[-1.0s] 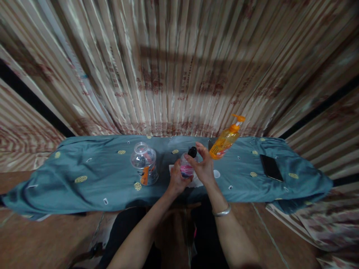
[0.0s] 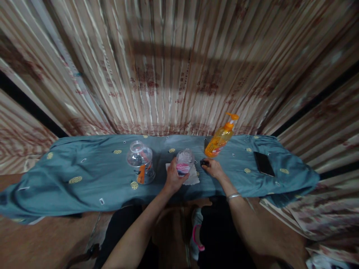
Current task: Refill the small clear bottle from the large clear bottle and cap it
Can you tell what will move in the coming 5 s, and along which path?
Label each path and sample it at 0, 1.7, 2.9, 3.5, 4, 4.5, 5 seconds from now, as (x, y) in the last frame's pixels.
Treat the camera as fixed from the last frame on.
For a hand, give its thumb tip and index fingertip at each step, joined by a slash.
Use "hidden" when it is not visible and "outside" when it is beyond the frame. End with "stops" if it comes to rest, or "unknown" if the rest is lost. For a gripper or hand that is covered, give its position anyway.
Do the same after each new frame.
large clear bottle with silver and orange label: (141, 163) hidden (147, 153) (141, 153) stops
left hand: (187, 174)/(179, 158) (164, 180)/(164, 179) (130, 163)/(137, 157) (124, 162)/(130, 156) (128, 161)/(131, 155) (127, 159)/(129, 154) (127, 156)/(125, 154)

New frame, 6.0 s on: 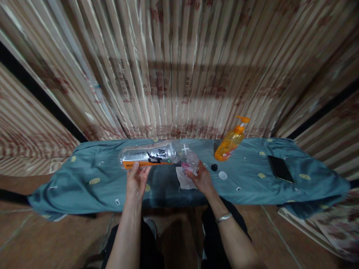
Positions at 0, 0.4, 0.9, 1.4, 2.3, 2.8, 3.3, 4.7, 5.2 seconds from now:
left hand: (140, 159)/(136, 158) (139, 159)/(135, 158) (140, 160)/(135, 158) (139, 160)/(134, 157) (140, 162)/(136, 160) (139, 166)/(135, 164) (141, 169)/(134, 168) (149, 173)/(138, 170) (149, 173)/(138, 171)

